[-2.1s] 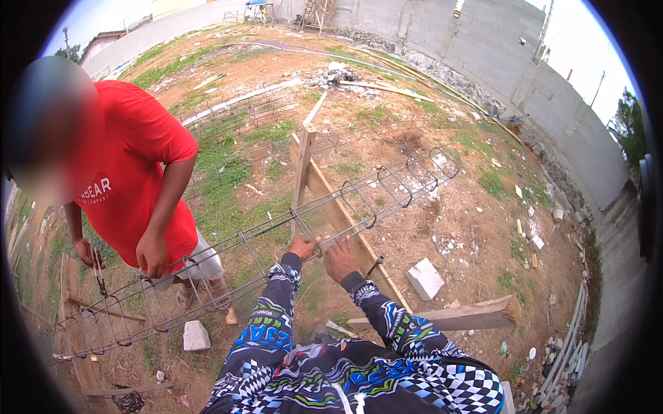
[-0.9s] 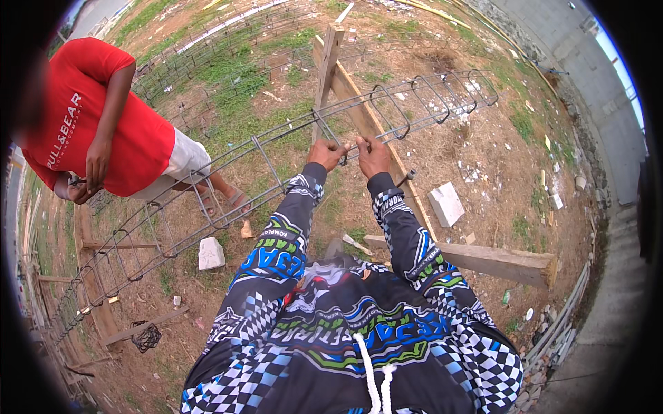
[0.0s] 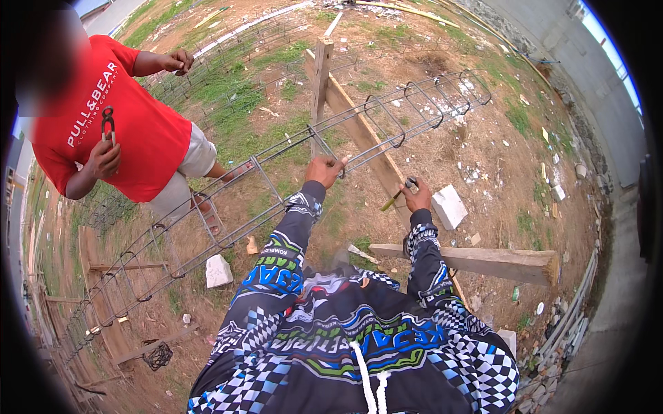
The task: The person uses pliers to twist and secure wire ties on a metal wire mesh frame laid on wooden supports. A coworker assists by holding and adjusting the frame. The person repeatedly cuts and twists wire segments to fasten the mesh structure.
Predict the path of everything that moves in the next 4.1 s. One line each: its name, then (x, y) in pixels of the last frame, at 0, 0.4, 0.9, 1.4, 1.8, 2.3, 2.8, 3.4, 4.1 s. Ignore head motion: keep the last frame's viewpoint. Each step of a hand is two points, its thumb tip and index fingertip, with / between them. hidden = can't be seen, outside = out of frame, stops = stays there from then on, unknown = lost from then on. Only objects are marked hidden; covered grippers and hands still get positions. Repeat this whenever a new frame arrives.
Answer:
pliers with yellow-green handles: (400, 193) (431, 159) (374, 153) (366, 159) (369, 161) (370, 175) (375, 180) (375, 180) (371, 191)
short piece of thin tie wire: (343, 168) (341, 168) (346, 165) (355, 166) (359, 165) (362, 168) (359, 168) (358, 168) (360, 173)
left hand: (345, 160)/(335, 170) (346, 174)/(338, 168) (360, 174)/(344, 167) (370, 173)/(354, 168) (373, 172)/(356, 169) (371, 182)/(354, 170) (368, 184)/(356, 168) stops
right hand: (401, 186)/(411, 178) (447, 148)/(451, 140) (386, 165)/(377, 150) (394, 159)/(389, 155) (389, 158)/(391, 154) (383, 185)/(391, 183) (387, 192)/(390, 180) (389, 195)/(393, 176) (385, 190)/(392, 205)

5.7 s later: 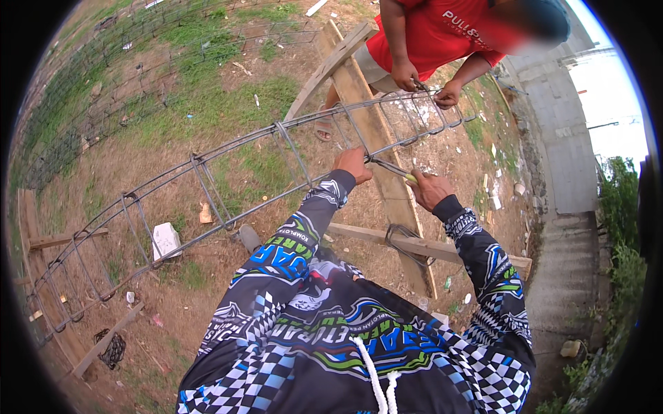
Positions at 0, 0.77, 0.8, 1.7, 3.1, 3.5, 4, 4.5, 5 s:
pliers with yellow-green handles: (394, 170) (396, 169) (397, 170) (400, 168) (392, 168) (395, 174) (398, 163) (396, 178) (399, 183)
left hand: (366, 169)/(362, 156) (365, 171)/(362, 158) (365, 170)/(362, 157) (363, 168)/(360, 156) (370, 205)/(369, 192) (373, 169)/(377, 154) (361, 168)/(367, 151) stops
right hand: (409, 187)/(417, 175) (412, 179)/(417, 174) (411, 178)/(416, 178) (408, 179)/(415, 182) (402, 181)/(411, 175) (408, 197)/(411, 186) (417, 178)/(420, 150) (409, 201)/(420, 184) (408, 194)/(412, 192)

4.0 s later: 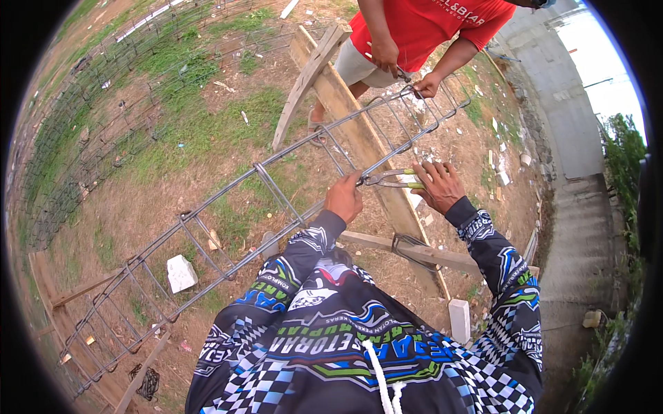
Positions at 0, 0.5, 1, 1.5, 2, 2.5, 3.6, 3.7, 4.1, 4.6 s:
pliers with yellow-green handles: (394, 179) (394, 194) (397, 197) (378, 231) (360, 275) (396, 311) (479, 303) (480, 288) (465, 242) (415, 218)
left hand: (356, 189)/(360, 171) (354, 191)/(358, 171) (353, 191)/(357, 170) (364, 200)/(375, 182) (382, 245)/(389, 235) (435, 224)/(441, 228) (467, 263)/(463, 239) (466, 272)/(461, 244) (472, 272)/(478, 250) (462, 279)/(474, 261)
right hand: (415, 191)/(415, 163) (410, 217)/(419, 196) (408, 209)/(413, 205) (383, 248)/(382, 232) (364, 291)/(361, 279) (386, 331)/(392, 329) (479, 305)/(479, 306) (480, 291)/(482, 292) (467, 245)/(468, 239) (419, 224)/(416, 217)

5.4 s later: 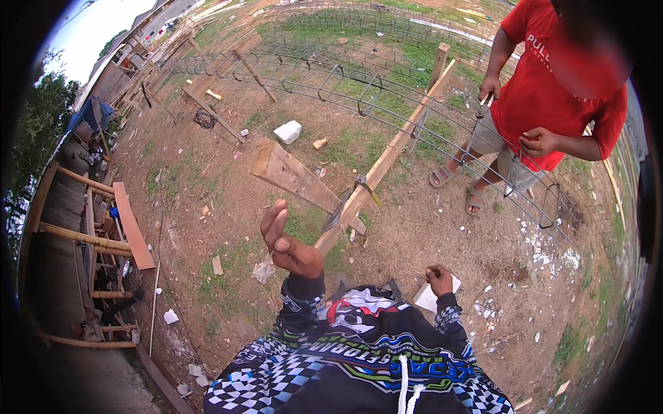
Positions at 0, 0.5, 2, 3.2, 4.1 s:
left hand: (273, 233)/(279, 203) (427, 244)/(419, 238) (494, 242)/(492, 248) (461, 168)/(459, 174) (451, 167)/(446, 170)
right hand: (427, 270)/(428, 268) (436, 284)/(442, 272) (484, 281)/(474, 275) (463, 191)/(456, 195) (475, 197)/(469, 200)

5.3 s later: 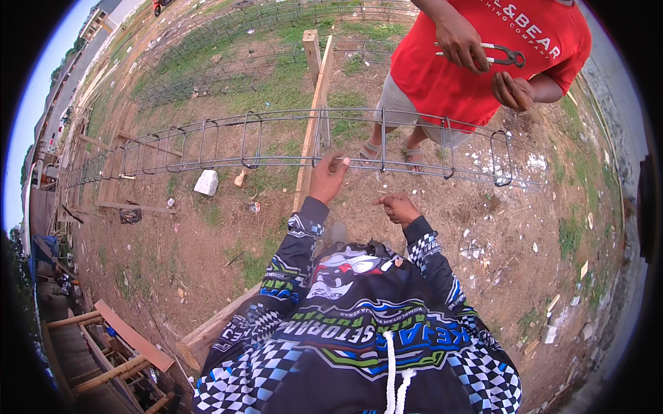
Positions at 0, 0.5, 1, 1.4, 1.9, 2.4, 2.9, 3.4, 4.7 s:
short piece of thin tie wire: (357, 178) (369, 164) (381, 175) (381, 174) (388, 163) (391, 154) (394, 160) (391, 159) (381, 162)
left hand: (347, 161)/(343, 156) (356, 150)/(352, 149) (384, 158)/(374, 166) (386, 159)/(376, 165) (391, 157)/(380, 164) (391, 155)/(384, 165) (389, 158)/(381, 166) (396, 151)/(387, 163) (391, 153)/(375, 164)
right hand: (381, 199)/(374, 204) (385, 179)/(377, 180) (379, 193)/(374, 193) (376, 195)/(370, 193) (396, 163)/(398, 163) (398, 147)/(401, 143) (396, 163)/(407, 157) (390, 179)/(391, 163) (372, 166)/(376, 180)

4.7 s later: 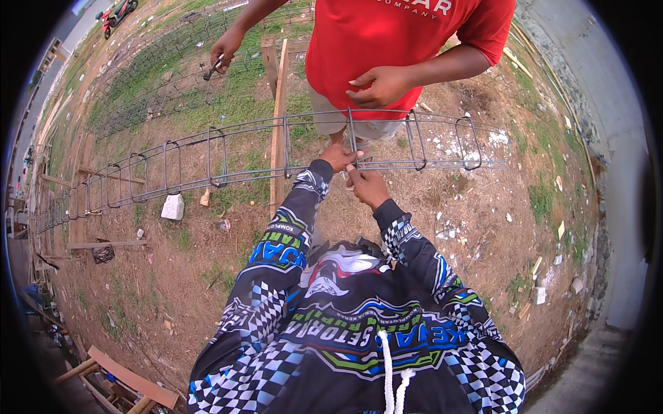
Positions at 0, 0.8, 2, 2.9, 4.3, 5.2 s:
pliers with yellow-green handles: hidden hidden hidden (276, 270) (409, 173) (372, 154)
left hand: (361, 154)/(346, 167) (363, 154)/(353, 163) (360, 153)/(348, 163) (326, 220)/(307, 208) (364, 168)/(351, 156) (372, 164)/(355, 149)
right hand: (347, 171)/(352, 183) (358, 152)/(361, 168) (358, 185)/(361, 188) (410, 243)/(409, 244) (418, 180)/(399, 159) (406, 143)/(375, 147)

